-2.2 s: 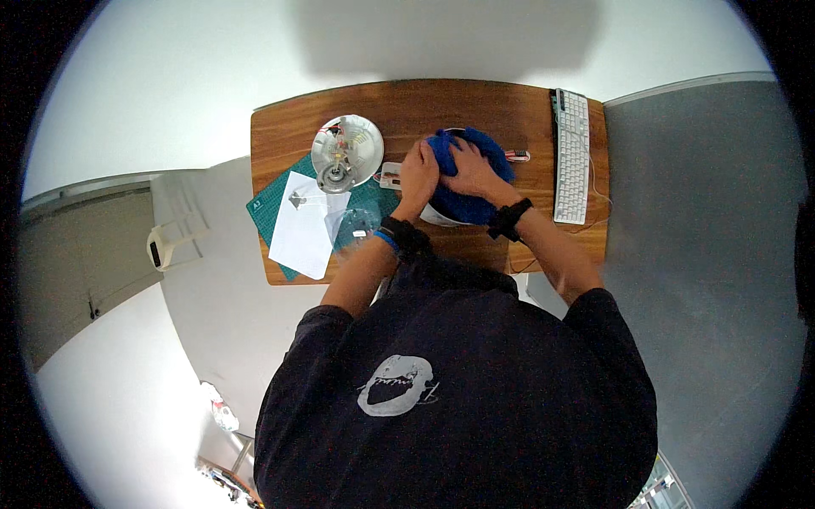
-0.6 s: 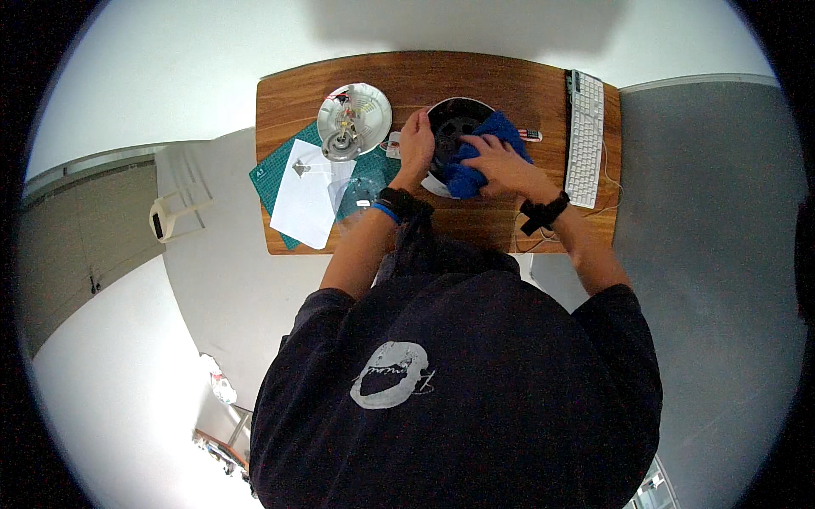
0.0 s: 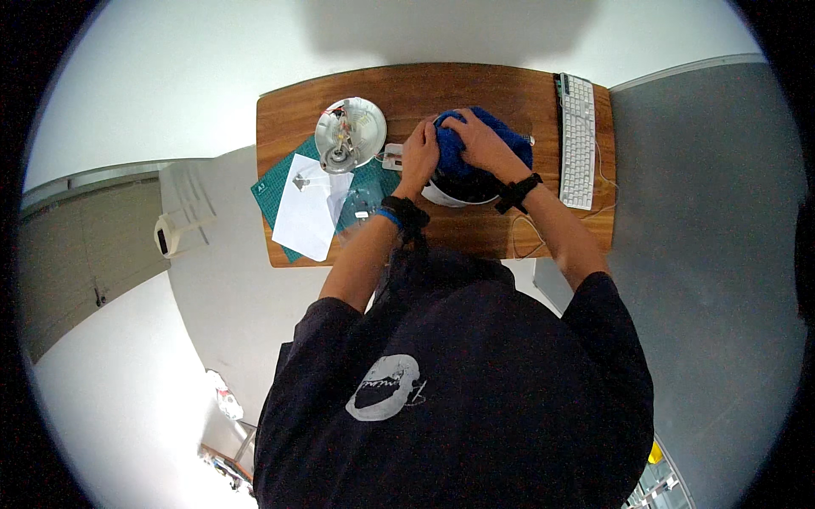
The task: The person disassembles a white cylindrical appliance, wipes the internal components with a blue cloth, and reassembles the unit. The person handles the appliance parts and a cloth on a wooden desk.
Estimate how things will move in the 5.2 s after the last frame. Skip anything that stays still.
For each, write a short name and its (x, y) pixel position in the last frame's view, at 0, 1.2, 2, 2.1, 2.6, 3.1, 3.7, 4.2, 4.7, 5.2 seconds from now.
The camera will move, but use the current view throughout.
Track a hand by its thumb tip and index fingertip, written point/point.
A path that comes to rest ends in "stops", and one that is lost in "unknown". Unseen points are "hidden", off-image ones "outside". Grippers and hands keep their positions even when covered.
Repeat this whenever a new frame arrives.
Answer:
blue cloth: (480, 141) (447, 146) (458, 144) (458, 142) (460, 138) (477, 150) (487, 171) (476, 151) (473, 136) (476, 139)
left hand: (431, 122)/(437, 118) (410, 143)/(412, 134) (416, 149)/(416, 143) (422, 150)/(420, 144) (429, 150)/(431, 140) (440, 141)/(440, 127) (445, 157)/(437, 151) (448, 159)/(437, 155) (446, 157)/(439, 149) (428, 163)/(422, 159)
right hand: (462, 148)/(446, 122) (454, 205)/(429, 183) (456, 177)/(461, 131) (457, 174)/(459, 127) (463, 178)/(454, 128) (501, 161)/(493, 146) (486, 164)/(484, 141) (488, 139)/(483, 113) (485, 157)/(475, 119) (454, 152)/(443, 148)

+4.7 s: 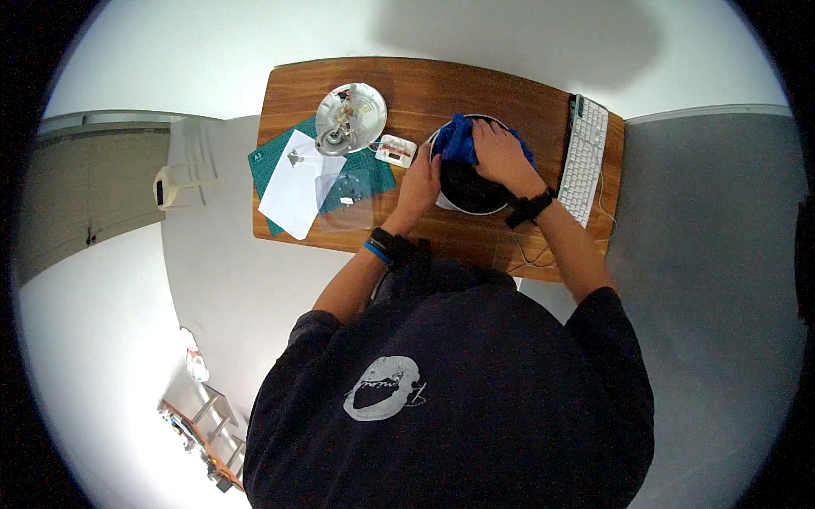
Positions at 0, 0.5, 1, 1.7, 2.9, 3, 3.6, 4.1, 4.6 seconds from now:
blue cloth: (470, 140) (472, 144) (476, 163) (496, 153) (487, 148) (487, 145) (475, 154) (471, 157) (475, 164)
white cylindrical appliance body: (474, 168) (464, 170) (459, 168) (481, 178) (485, 178) stops
left hand: (438, 156)/(432, 148) (419, 160)/(414, 155) (419, 149)/(415, 149) (443, 148)/(446, 136) (450, 144)/(449, 137) (447, 146)/(447, 138) (442, 152)/(442, 140) (445, 151)/(444, 143) (446, 150)/(446, 145)
right hand: (479, 164)/(475, 124) (447, 153)/(438, 147) (481, 209)/(456, 192) (466, 178)/(457, 152) (475, 160)/(484, 140) (464, 166)/(467, 141) (502, 222)/(495, 192) (476, 185)/(468, 159) (476, 225)/(471, 194)

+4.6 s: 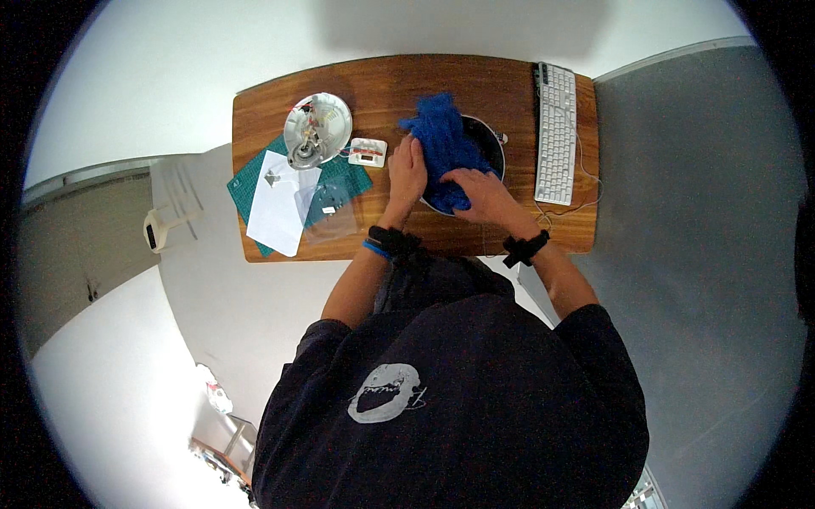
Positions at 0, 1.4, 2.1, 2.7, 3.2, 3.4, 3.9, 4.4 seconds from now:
blue cloth: (446, 150) (438, 146) (435, 145) (450, 147) (446, 158) (434, 157) (441, 176) (440, 202)
white cylindrical appliance body: (462, 165) (453, 164) (451, 161) (456, 174) (449, 188) (447, 187) (440, 207) (444, 222)
left hand: (414, 142)/(414, 137) (407, 147)/(403, 150) (404, 145)/(400, 149) (416, 154)/(413, 151) (415, 172)/(416, 161) (407, 178)/(409, 163) (410, 206)/(414, 171) (412, 222)/(416, 198)
right hand: (458, 211)/(447, 181) (441, 169)/(435, 134) (440, 163)/(437, 124) (475, 193)/(450, 146) (454, 214)/(438, 173) (442, 209)/(421, 180) (475, 207)/(445, 193) (470, 222)/(450, 206)

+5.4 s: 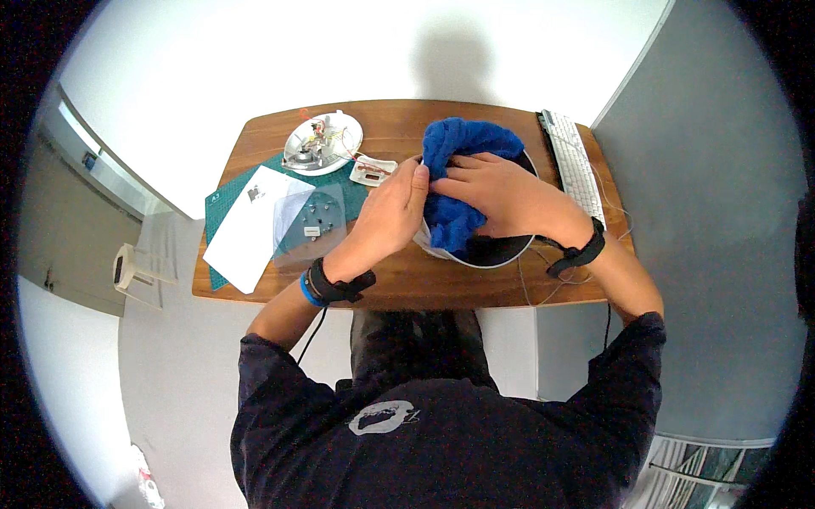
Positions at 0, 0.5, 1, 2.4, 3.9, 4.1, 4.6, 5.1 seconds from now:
blue cloth: (461, 172) (459, 188) (490, 180) (460, 200) (478, 203) (483, 208) (471, 200) (516, 167)
white cylindrical appliance body: (475, 210) (472, 203) (472, 192) (472, 214) (467, 206) (471, 205) (467, 190) (462, 187)
left hand: (426, 172)/(419, 178) (437, 180)/(421, 175) (429, 171)/(421, 172) (419, 189)/(416, 179) (414, 191)/(408, 186) (414, 191)/(408, 189) (415, 197)/(418, 165) (404, 175)/(405, 167)
right hand: (474, 222)/(440, 190) (492, 244)/(459, 228) (526, 206)/(523, 184) (471, 249)/(436, 229) (506, 208)/(473, 158) (517, 219)/(476, 171) (497, 220)/(453, 179) (540, 162)/(520, 135)

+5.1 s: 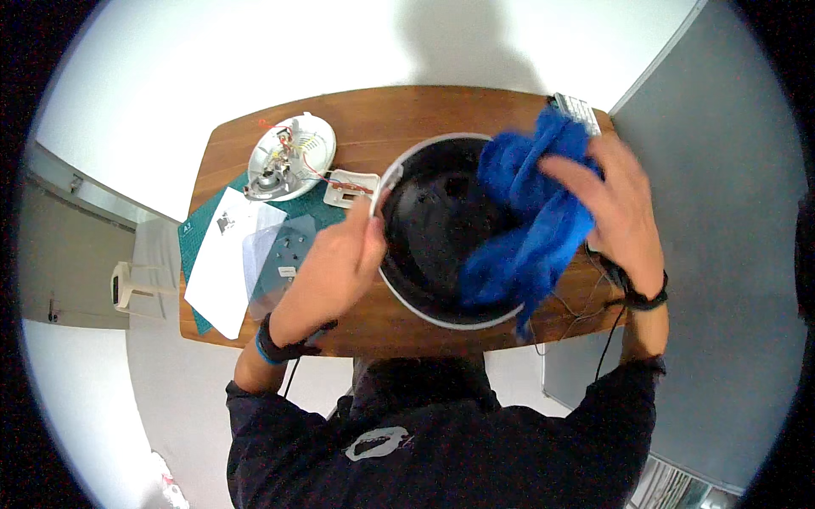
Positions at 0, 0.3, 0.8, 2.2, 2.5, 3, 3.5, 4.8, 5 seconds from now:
blue cloth: (532, 210) (544, 145) (551, 184) (466, 226) (459, 231) (457, 215) (506, 141) (542, 160) (542, 160)
white cylindrical appliance body: (458, 230) (447, 199) (456, 203) (453, 221) (439, 217) (429, 202) (425, 185) (405, 178) (399, 180)
left hand: (380, 222)/(382, 204) (360, 195)/(372, 183) (369, 185)/(378, 193) (389, 240)/(383, 228) (373, 244)/(372, 216) (356, 214)/(368, 211) (331, 184)/(352, 192) (292, 164)/(300, 157) (292, 167)/(300, 156)
right hand: (565, 199)/(541, 166) (574, 149)/(547, 125) (561, 204)/(531, 172) (508, 245)/(449, 207) (493, 253)/(437, 236) (503, 224)/(465, 203) (525, 189)/(525, 136) (445, 167)/(433, 148) (437, 168)/(425, 147)

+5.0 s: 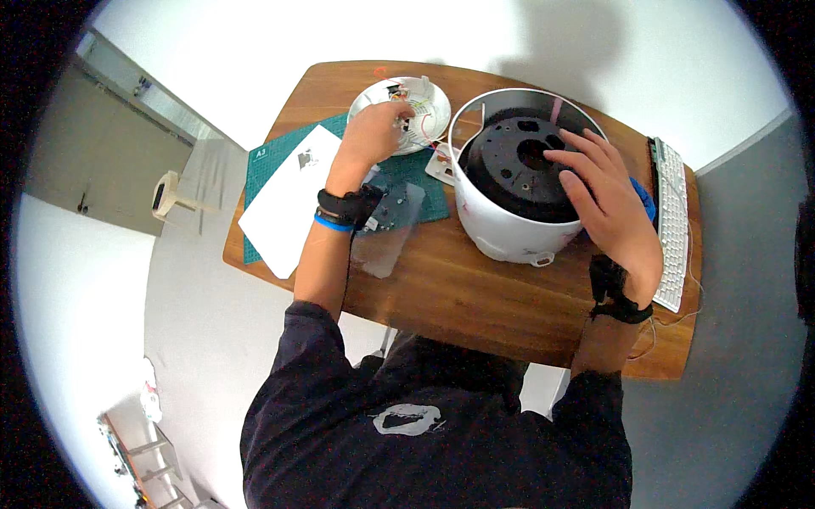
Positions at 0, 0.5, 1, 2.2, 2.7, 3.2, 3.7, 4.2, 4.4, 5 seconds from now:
white cylindrical appliance body: (525, 176) (532, 173) (532, 172) (533, 174) (529, 176) (529, 176) (525, 176) (527, 176) (527, 180) (542, 187)
metal heating plate with wires: (390, 112) (402, 114) (408, 116) (401, 87) (420, 122) stops
left hand: (399, 125)/(409, 116) (401, 116)/(406, 108) (412, 140)/(411, 107) (392, 102)/(372, 75) (411, 147)/(411, 107) (384, 187)/(382, 169) (379, 217)/(386, 212) (392, 202)/(399, 191) (436, 196)/(455, 155) (485, 235)/(476, 194)
right hand: (566, 178)/(557, 154) (570, 176)/(560, 153) (568, 176)/(559, 156) (565, 177)/(557, 160) (567, 175)/(558, 157) (572, 171)/(559, 158) (570, 171)/(558, 158) (564, 182)/(555, 162) (564, 201)/(555, 170) (575, 231)/(567, 194)

